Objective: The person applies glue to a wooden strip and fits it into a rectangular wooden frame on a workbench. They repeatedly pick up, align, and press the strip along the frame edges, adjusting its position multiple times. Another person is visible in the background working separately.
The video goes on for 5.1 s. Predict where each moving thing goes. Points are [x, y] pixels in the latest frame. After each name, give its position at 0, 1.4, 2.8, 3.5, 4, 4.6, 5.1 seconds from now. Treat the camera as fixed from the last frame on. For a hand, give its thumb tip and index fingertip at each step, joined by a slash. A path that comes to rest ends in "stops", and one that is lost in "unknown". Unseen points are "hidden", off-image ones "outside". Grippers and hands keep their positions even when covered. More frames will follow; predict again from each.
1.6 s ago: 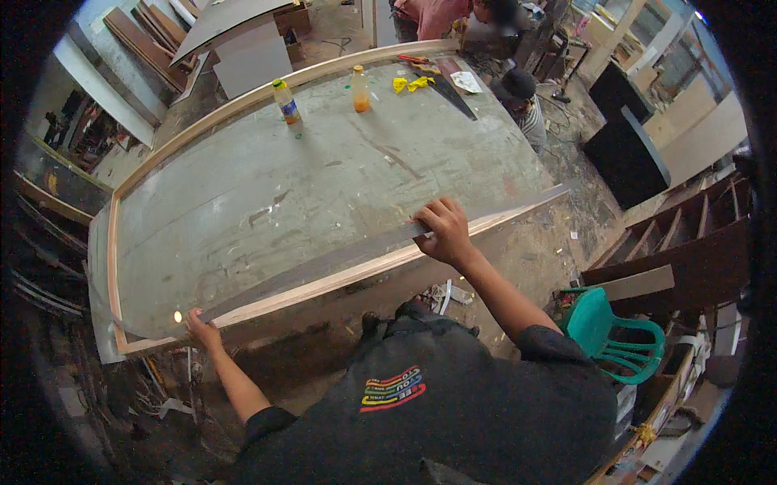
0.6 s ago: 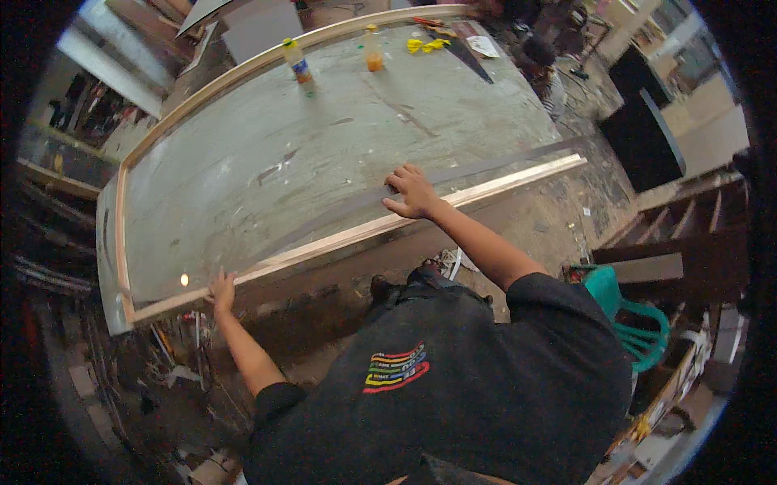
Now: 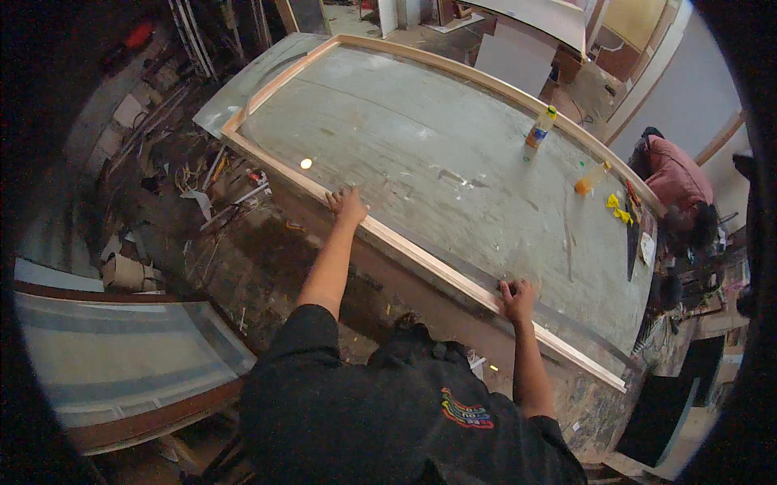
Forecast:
long dark laminate strip: [407, 233] [456, 258] [445, 241] [435, 236] [429, 236] [387, 209] [392, 212]
left hand: [368, 208]/[352, 188] [352, 206]/[338, 187] [361, 202]/[355, 189] [359, 195]/[351, 172] [355, 195]/[343, 172] [364, 193]/[349, 174] [364, 193]/[348, 173]
right hand: [502, 283]/[509, 289] [495, 267]/[502, 272] [497, 271]/[502, 275] [491, 264]/[496, 269] [487, 262]/[493, 266] [488, 267]/[502, 263] [488, 267]/[506, 258]

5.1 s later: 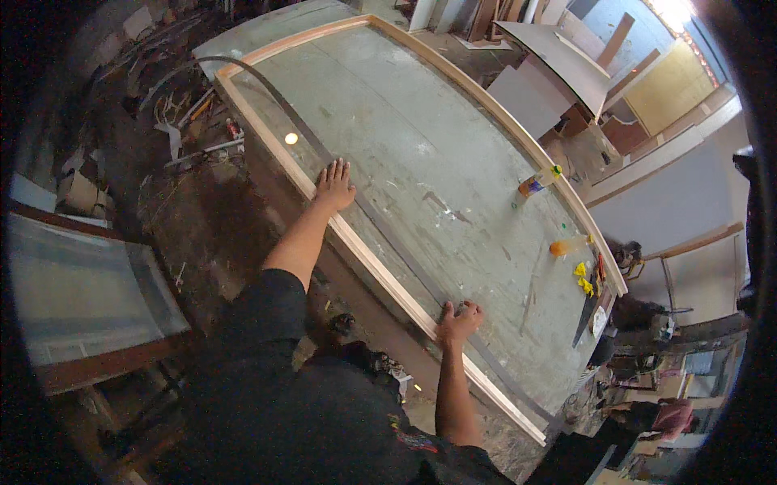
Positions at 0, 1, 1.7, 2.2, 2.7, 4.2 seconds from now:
long dark laminate strip: [374, 218] [356, 191] [330, 159] [298, 122] [290, 111] [316, 148]
left hand: [352, 188]/[344, 162] [347, 197]/[354, 175] [187, 74]/[183, 91] [208, 41]/[196, 44] [219, 31]/[211, 31] [249, 80]/[252, 63]
right hand: [447, 305]/[467, 302] [373, 232]/[399, 233] [377, 249]/[397, 247] [366, 215]/[386, 234] [342, 189]/[366, 205] [333, 178]/[355, 192]

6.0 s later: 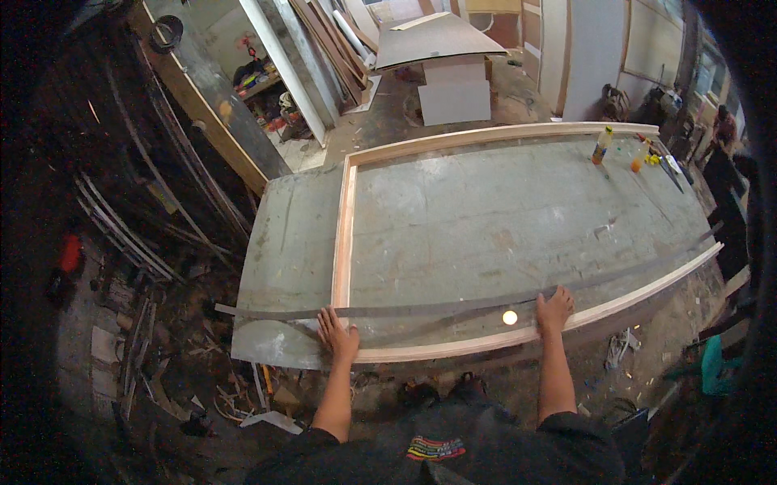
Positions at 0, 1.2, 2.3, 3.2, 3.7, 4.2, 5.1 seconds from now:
long dark laminate strip: [516, 298] [522, 294] [518, 293] [645, 259] stops
light wooden frame: [522, 336] [522, 336] [522, 336] [516, 335] [512, 334] [658, 284] [658, 284]
left hand: [352, 326]/[327, 306] [343, 323]/[314, 307] [349, 322]/[321, 308] [375, 353]/[365, 344] [366, 351]/[360, 354] [439, 343]/[426, 336] [619, 263]/[617, 241]
right hand: [542, 298]/[561, 288] [535, 296]/[549, 287] [547, 294]/[545, 288] [526, 327]/[529, 320] [515, 329]/[518, 324] [521, 359]/[530, 339] [668, 363]/[669, 362]

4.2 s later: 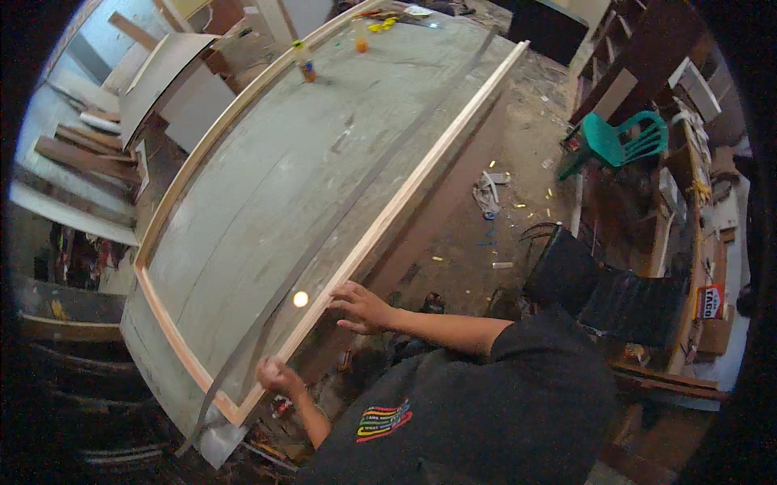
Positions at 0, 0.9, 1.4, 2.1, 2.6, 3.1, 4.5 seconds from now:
white glue spreader card: [418, 11] [418, 11] [418, 11] [418, 11] hidden hidden [499, 39]
left hand: [276, 359]/[267, 359] [395, 147]/[375, 131] [387, 96]/[366, 92] [385, 96]/[363, 92] [398, 87]/[365, 81] [399, 85]/[367, 79] [374, 72]/[346, 72]
right hand: [340, 324]/[329, 305] [535, 191]/[539, 188] [501, 81]/[500, 75] [413, 23]/[425, 14] [414, 19]/[417, 13] [411, 17]/[419, 12] [523, 52]/[519, 58]

